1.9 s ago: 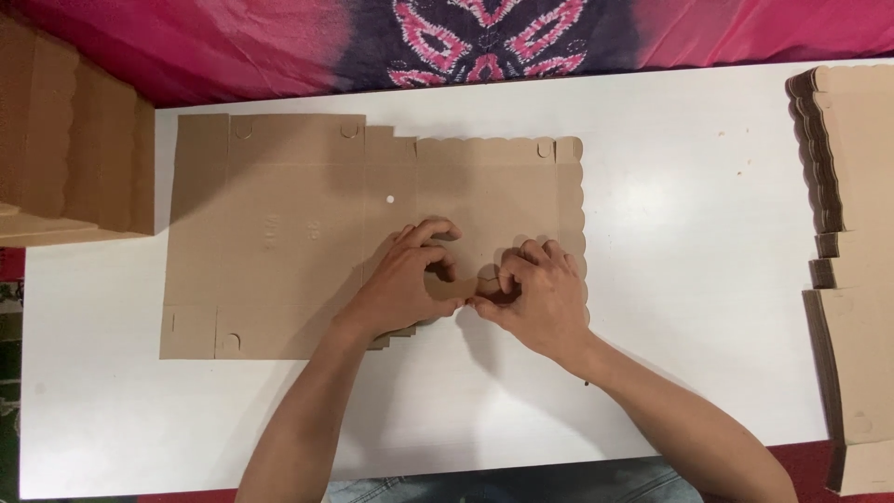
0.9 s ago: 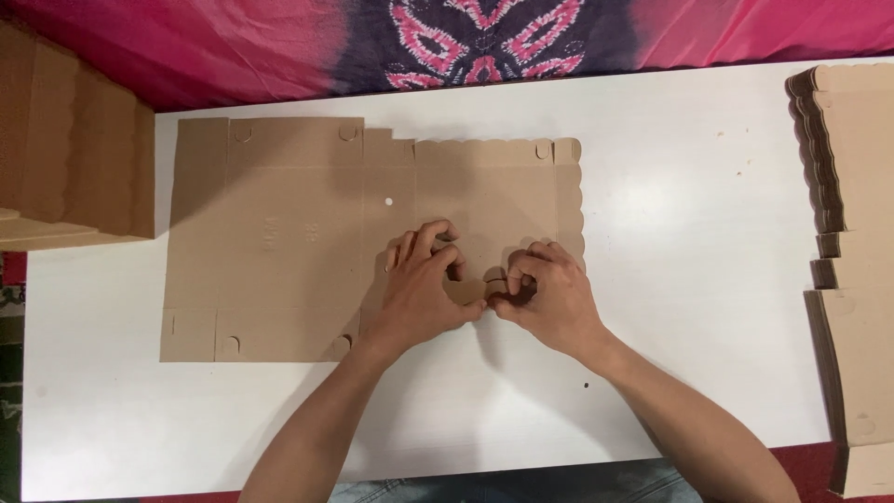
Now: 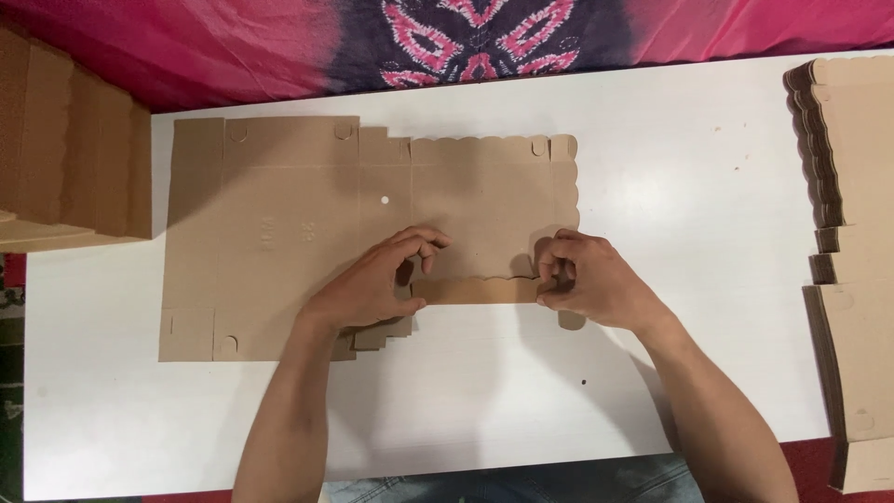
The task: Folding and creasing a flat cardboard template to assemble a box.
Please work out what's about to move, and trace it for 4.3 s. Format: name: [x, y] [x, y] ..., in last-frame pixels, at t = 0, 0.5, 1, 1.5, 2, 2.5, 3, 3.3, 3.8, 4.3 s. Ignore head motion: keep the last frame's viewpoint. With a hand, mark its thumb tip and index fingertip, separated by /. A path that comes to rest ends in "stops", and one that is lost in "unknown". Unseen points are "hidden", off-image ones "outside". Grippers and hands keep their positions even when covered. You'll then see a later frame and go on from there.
left hand: [420, 306]/[426, 281] [414, 306]/[427, 282] [436, 313]/[431, 280] [475, 306]/[446, 283] [472, 306]/[447, 286] [459, 310]/[437, 289] [454, 309]/[432, 294] [453, 310]/[424, 298] [450, 309]/[420, 298] [441, 311]/[412, 297]
right hand: [548, 303]/[546, 289] [559, 305]/[551, 288] [542, 302]/[543, 284] [504, 303]/[530, 290] [503, 301]/[531, 293] [523, 300]/[541, 290] [532, 305]/[547, 292] [534, 303]/[549, 294] [536, 302]/[553, 296] [541, 298]/[560, 293]

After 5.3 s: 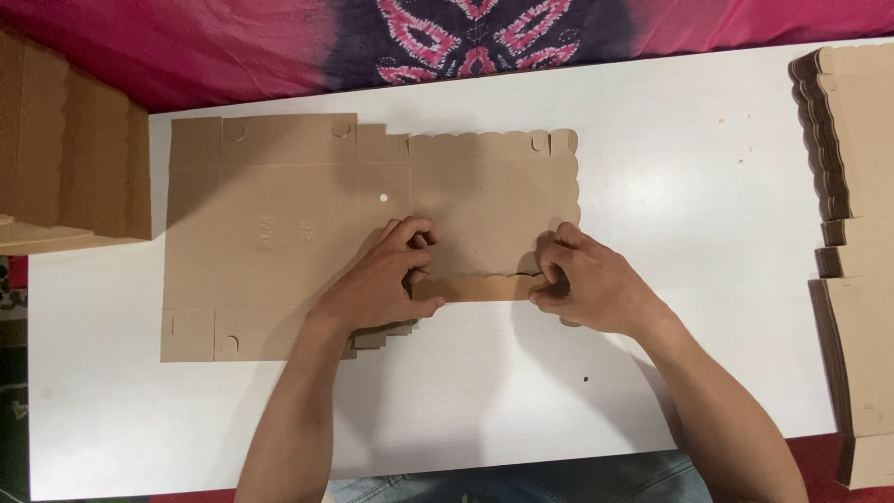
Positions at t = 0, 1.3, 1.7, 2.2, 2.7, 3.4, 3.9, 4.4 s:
left hand: [438, 309]/[411, 295] [438, 307]/[410, 294] [436, 310]/[410, 296] [439, 308]/[410, 295] [420, 313]/[420, 298] [434, 314]/[431, 299] [465, 303]/[435, 296] [477, 303]/[443, 295]
right hand: [539, 303]/[558, 293] [537, 300]/[561, 292] [538, 301]/[562, 293] [535, 301]/[559, 293] [554, 299]/[561, 288] [544, 298]/[548, 286] [513, 296]/[536, 286] [490, 297]/[527, 290]

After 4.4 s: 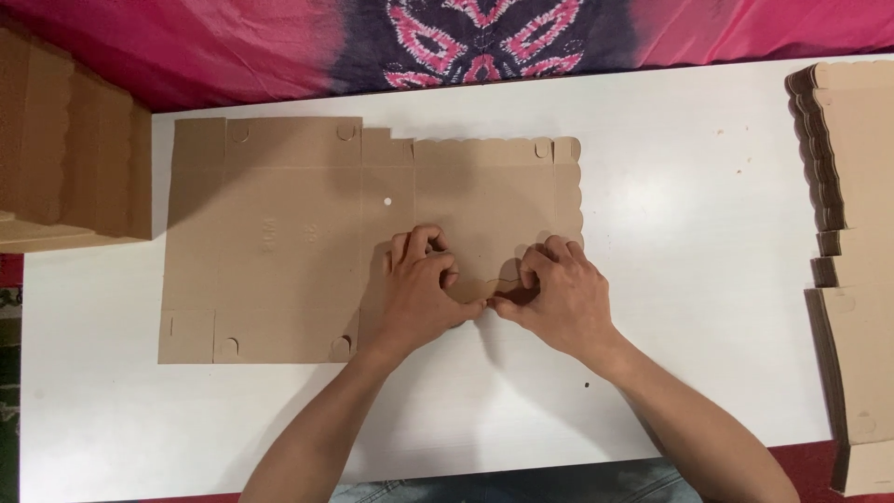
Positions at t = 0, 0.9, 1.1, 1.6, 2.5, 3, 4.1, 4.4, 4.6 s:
left hand: [480, 306]/[447, 297] [477, 306]/[446, 293] [482, 305]/[448, 294] [468, 306]/[438, 291] [423, 306]/[417, 282] [419, 309]/[417, 282] [420, 292]/[415, 278] [418, 293]/[416, 279] [420, 302]/[419, 279]
right hand: [493, 300]/[530, 294] [492, 301]/[531, 292] [496, 300]/[534, 294] [510, 302]/[541, 295] [558, 301]/[560, 286] [564, 304]/[562, 286] [568, 290]/[564, 284] [567, 291]/[565, 280] [566, 299]/[562, 283]

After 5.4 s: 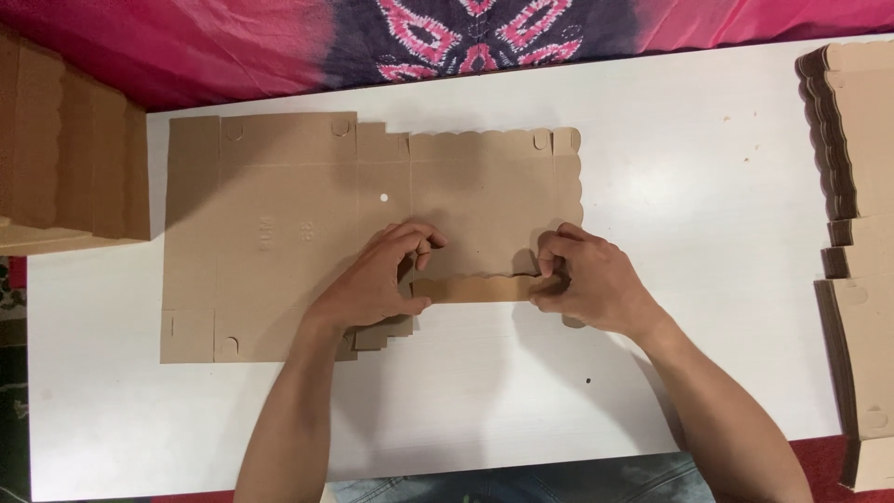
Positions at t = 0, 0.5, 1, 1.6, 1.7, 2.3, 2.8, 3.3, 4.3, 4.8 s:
left hand: [426, 309]/[420, 279] [456, 308]/[430, 281] [477, 305]/[446, 283] [450, 305]/[429, 284] [445, 305]/[428, 283] [419, 307]/[415, 283] [415, 309]/[411, 282] [410, 309]/[412, 281] [442, 307]/[426, 279] [443, 308]/[426, 280]
right hand: [548, 300]/[549, 281] [510, 297]/[532, 282] [494, 300]/[528, 275] [531, 299]/[541, 271] [541, 300]/[542, 271] [561, 301]/[550, 277] [551, 303]/[551, 286] [508, 298]/[526, 280] [471, 299]/[500, 286] [482, 301]/[508, 286]

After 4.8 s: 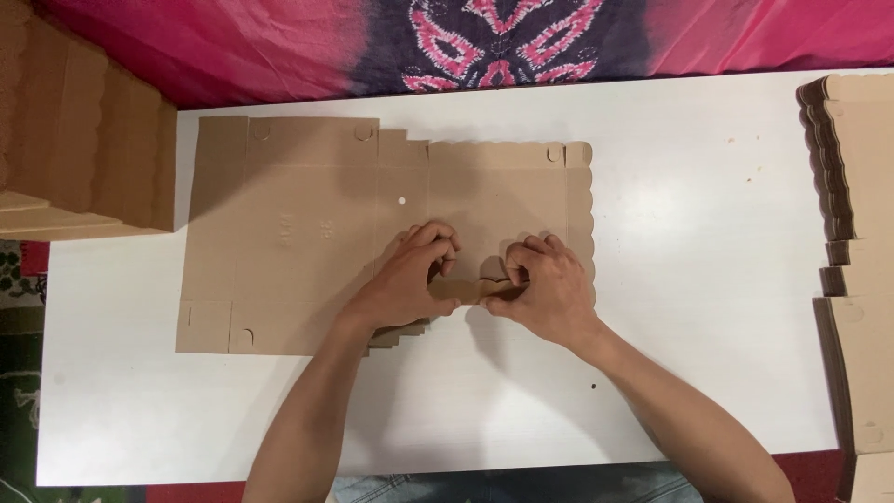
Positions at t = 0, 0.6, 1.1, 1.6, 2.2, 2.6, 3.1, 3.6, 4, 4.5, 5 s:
left hand: [456, 309]/[441, 281] [435, 304]/[432, 279] [431, 306]/[432, 282] [432, 306]/[434, 280] [476, 305]/[451, 278] [506, 307]/[468, 281] [510, 307]/[474, 279] [501, 308]/[467, 284] [478, 307]/[455, 286] [443, 306]/[441, 285] [430, 315]/[452, 279]
right hand: [494, 304]/[521, 291] [530, 304]/[546, 288] [564, 302]/[572, 282] [574, 308]/[577, 288] [550, 301]/[562, 286] [537, 304]/[557, 289] [533, 303]/[557, 292] [548, 305]/[561, 291] [560, 303]/[565, 289] [571, 306]/[570, 290] [575, 318]/[560, 286]

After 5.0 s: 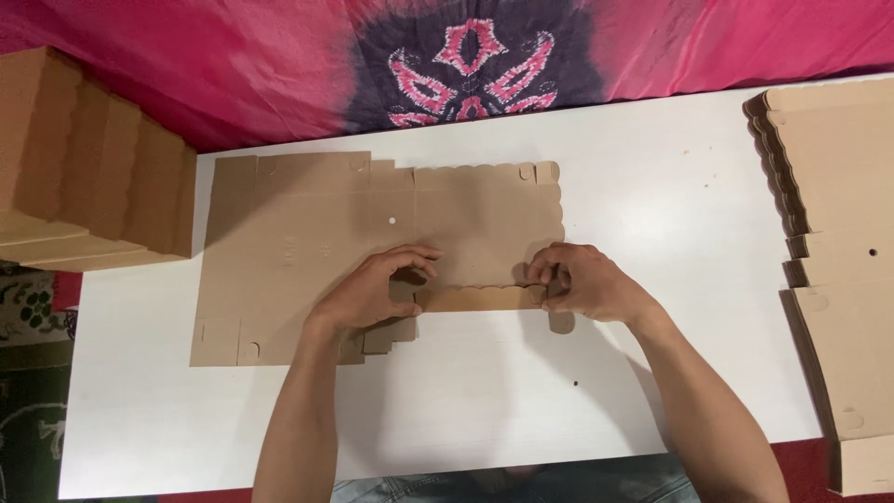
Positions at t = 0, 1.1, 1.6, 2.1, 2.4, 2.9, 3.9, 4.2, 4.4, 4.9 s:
left hand: [417, 314]/[436, 281] [419, 322]/[425, 294] [421, 315]/[421, 301] [422, 303]/[419, 296] [424, 301]/[422, 296] [431, 304]/[424, 303] [434, 324]/[426, 317] [434, 333]/[431, 320] stops
right hand: [552, 312]/[537, 284] [540, 314]/[529, 288] [535, 314]/[527, 290] [527, 313]/[528, 294] [524, 307]/[532, 294] [520, 308]/[530, 304] [527, 315]/[534, 311] [524, 321]/[532, 315] [523, 325]/[531, 315] [527, 331]/[532, 322]

